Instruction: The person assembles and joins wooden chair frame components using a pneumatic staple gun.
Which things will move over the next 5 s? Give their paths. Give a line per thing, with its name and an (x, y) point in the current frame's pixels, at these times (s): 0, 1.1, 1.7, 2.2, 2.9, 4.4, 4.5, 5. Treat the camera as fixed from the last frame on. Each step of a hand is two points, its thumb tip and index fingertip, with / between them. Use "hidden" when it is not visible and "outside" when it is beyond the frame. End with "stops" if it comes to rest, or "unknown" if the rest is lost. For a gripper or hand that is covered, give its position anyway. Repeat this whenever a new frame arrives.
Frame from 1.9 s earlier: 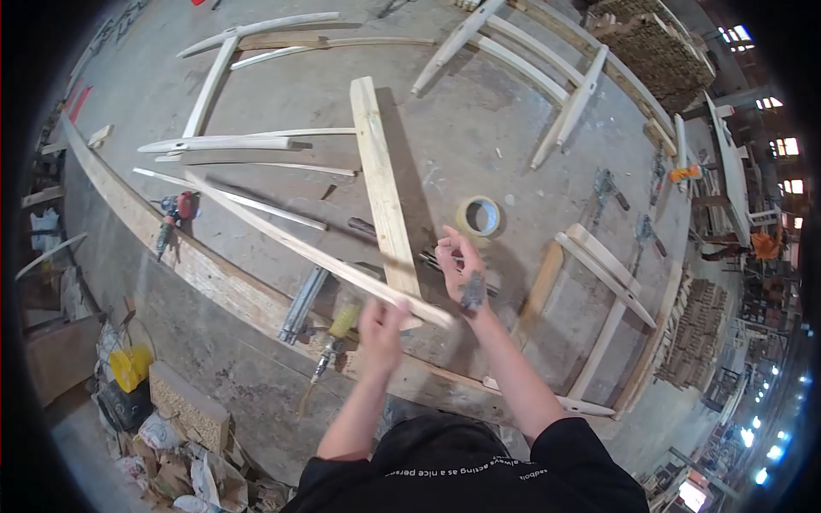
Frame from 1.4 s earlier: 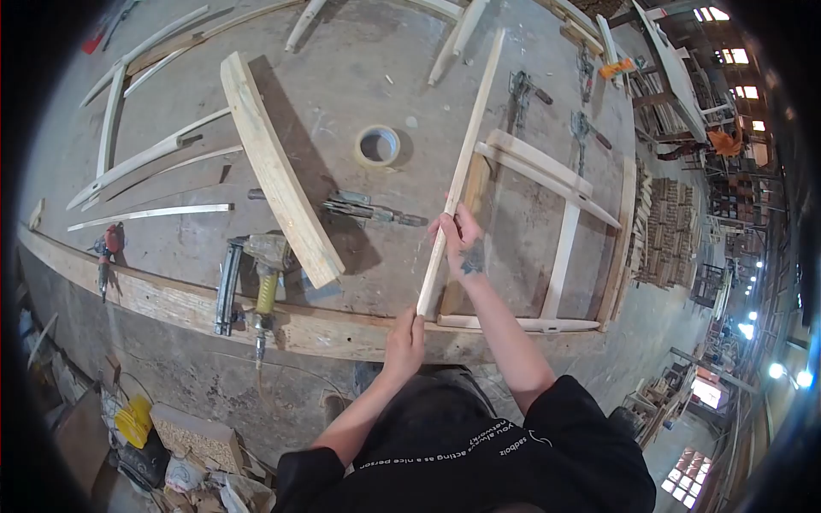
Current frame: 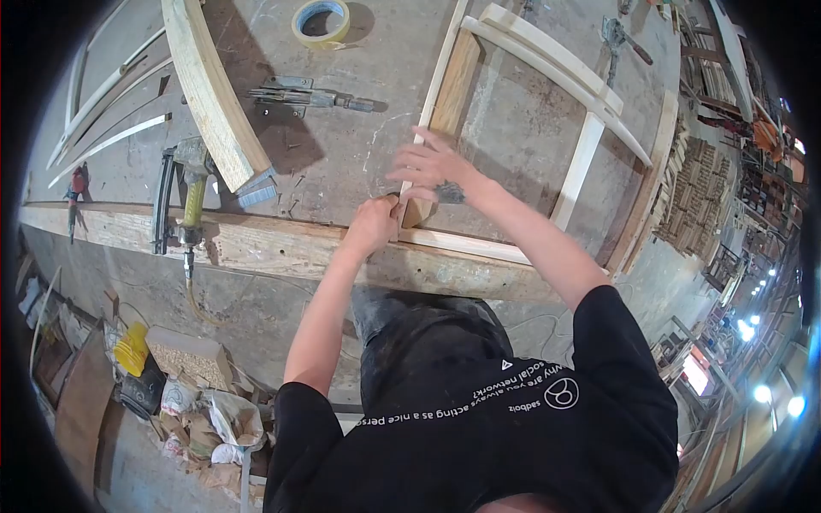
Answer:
thin wooden strip: (430, 103) (426, 109) (430, 105) (427, 111) (430, 105) (427, 86) (433, 74) (434, 93)
right hand: (405, 192)/(395, 177) (405, 198)/(402, 186) (404, 194)/(404, 180) (408, 193)/(410, 176) (439, 99)/(442, 93) (424, 100)/(427, 76) (425, 114)/(419, 89) (423, 147)/(417, 133)

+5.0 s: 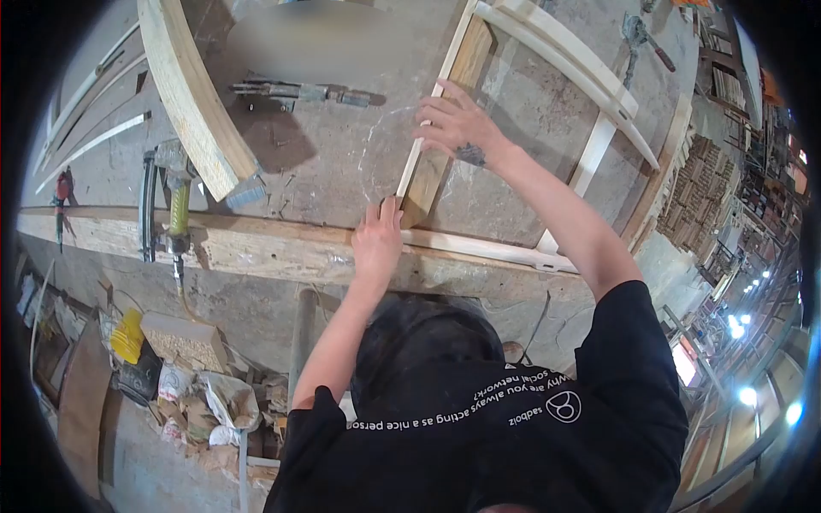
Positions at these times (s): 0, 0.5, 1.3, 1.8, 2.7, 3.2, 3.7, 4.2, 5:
thin wooden strip: (439, 87) (437, 93) (428, 126) (429, 123) (426, 131) (437, 94) (465, 19) stops
pneumatic staple gun: (173, 192) (173, 192) (165, 188) (258, 278) (337, 252) (300, 217) (344, 56) (402, 10) (150, 112)
left hand: (400, 213)/(391, 206) (401, 218)/(394, 212) (185, 183)/(161, 170) (252, 270)/(261, 287) (333, 216)/(346, 245) (287, 182)/(315, 215) (334, 12)/(365, 41) outside (123, 86)/(165, 91)
right hand: (424, 146)/(418, 131) (408, 191)/(410, 177) (405, 188)/(412, 181) (405, 190)/(414, 183) (404, 188)/(407, 179) (407, 189)/(415, 182) (420, 65)/(440, 64) (433, 92)/(413, 78) (430, 67)/(449, 69)

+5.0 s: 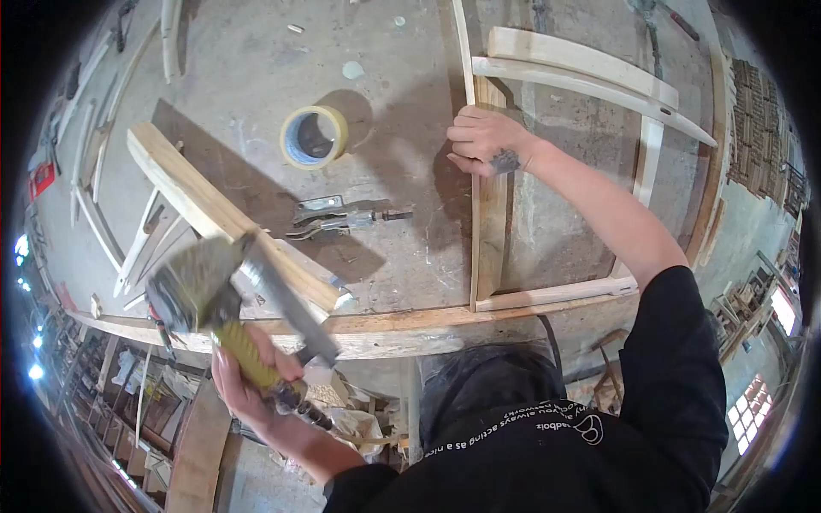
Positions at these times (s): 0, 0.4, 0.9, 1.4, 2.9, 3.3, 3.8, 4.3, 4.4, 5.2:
thin wooden strip: (470, 92) (474, 112) (474, 112) (474, 112) hidden hidden hidden hidden hidden hidden
H-shaped wooden chair frame: (647, 173) (647, 173) (647, 173) (647, 173) (727, 377) (714, 384) (761, 303) (749, 181) (743, 155) (714, 60)
metal toggle clamp with red handle: hidden (658, 10) (658, 10) (655, 9) outside stops
left hand: (211, 345)/(245, 330) (239, 321)/(213, 315) (244, 340)/(236, 334) (468, 306)/(468, 301) outside/(472, 512) outside (621, 264)/(610, 260) (649, 208)/(642, 213) (648, 206)/(643, 210) (637, 200)/(633, 204)
right hand: (455, 157)/(473, 154) (561, 82)/(557, 79) unknown

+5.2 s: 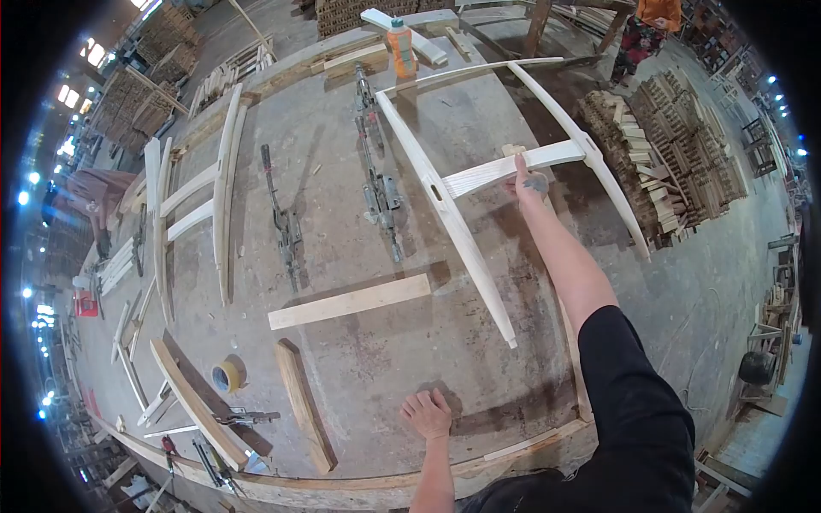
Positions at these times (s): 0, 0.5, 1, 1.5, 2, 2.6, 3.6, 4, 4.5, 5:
H-shaped wooden chair frame: (189, 189) (189, 189) (189, 189) (189, 189) (189, 189) (188, 192) (183, 246) (244, 361) (409, 421) (422, 409)
left hand: (435, 390)/(428, 397) (437, 392)/(429, 397) (436, 448)/(426, 443) outside (186, 462)/(193, 461) (159, 283)/(160, 283) (150, 406)/(145, 392) (159, 463)/(167, 443) (389, 512)/(405, 510) (415, 502)/(432, 503)
right hand: (518, 150)/(513, 172) (559, 243)/(550, 262) outside outside (306, 437)/(311, 434) (218, 279)/(233, 267) (251, 357)/(261, 344) (211, 370)/(248, 363) (380, 369)/(405, 340) (393, 335)/(404, 313)

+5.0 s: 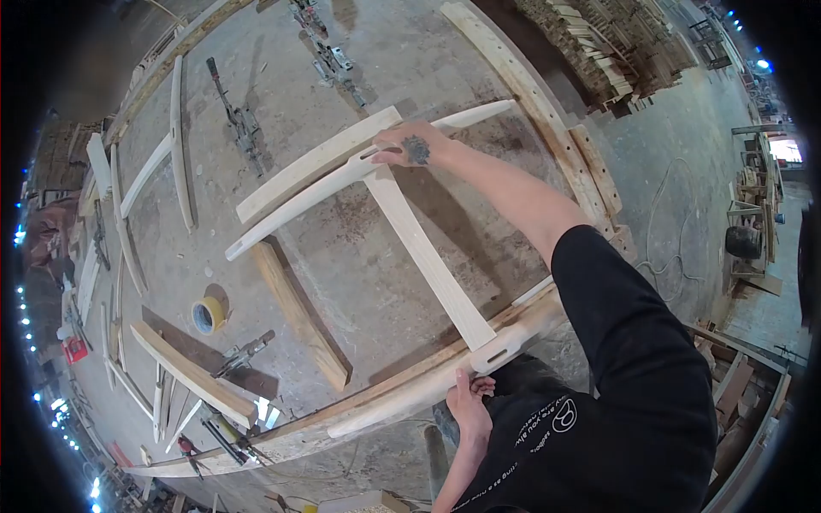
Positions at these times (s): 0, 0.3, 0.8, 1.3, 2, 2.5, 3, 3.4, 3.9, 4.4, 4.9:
H-shaped wooden chair frame: (427, 256) (434, 237) (438, 223) (435, 226) (427, 234) (435, 237) (458, 238) (438, 228) (436, 228) (448, 224) (417, 237)
brown wooden block: (299, 314) (299, 314) (299, 314) (299, 314) (279, 344) (281, 340) (281, 340) (281, 340) (281, 340) (275, 337) (297, 319)
left hand: (456, 371)/(476, 369) (465, 344)/(485, 344) (437, 334)/(454, 342) (379, 390)/(370, 382) (298, 362)/(274, 362) (435, 223)/(394, 213) (448, 223)/(407, 210) (392, 218)/(371, 213) (328, 145)/(315, 138) (283, 338)/(258, 332) (314, 340)/(287, 324)
right hand: (374, 161)/(380, 144) (405, 146)/(401, 139) (550, 266)/(544, 259) (452, 358)/(436, 347) (430, 356)/(414, 350) (526, 285)/(524, 275) (528, 280)/(536, 281) (525, 278)/(532, 278) (523, 278)/(531, 278) (520, 277)/(528, 277) (390, 365)/(394, 362)

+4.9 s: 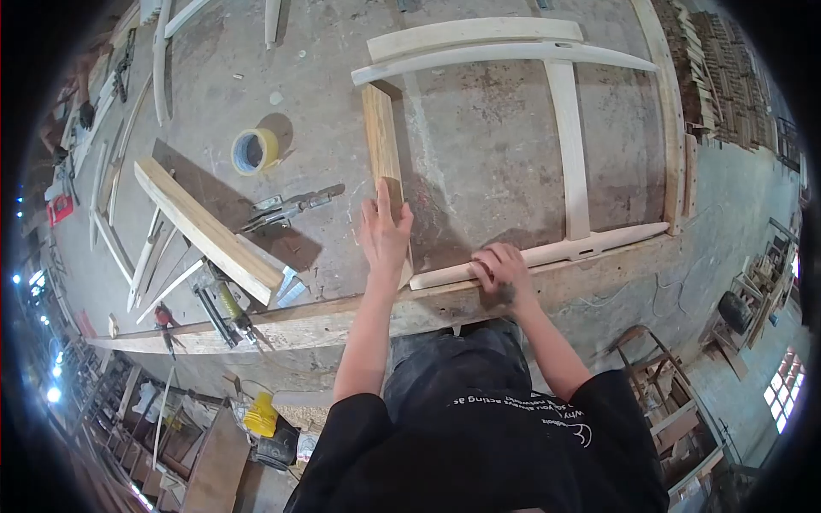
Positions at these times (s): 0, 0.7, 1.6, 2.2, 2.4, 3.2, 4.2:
thick curved wooden beam: (205, 233) (205, 233) (205, 229) (340, 171) (346, 148) (353, 161) (356, 156)
left hand: (404, 209)/(382, 180) (416, 193)/(389, 168) (216, 230)/(220, 246) (365, 225)/(331, 223) (376, 211)/(336, 209) (312, 227)/(296, 221) (262, 220)/(266, 227)
right hand: (483, 262)/(490, 261) (483, 261)/(493, 264) (482, 261)/(492, 263) (482, 259)/(491, 263) (481, 261)/(492, 264) (336, 160)/(376, 110) (335, 162)/(375, 114)

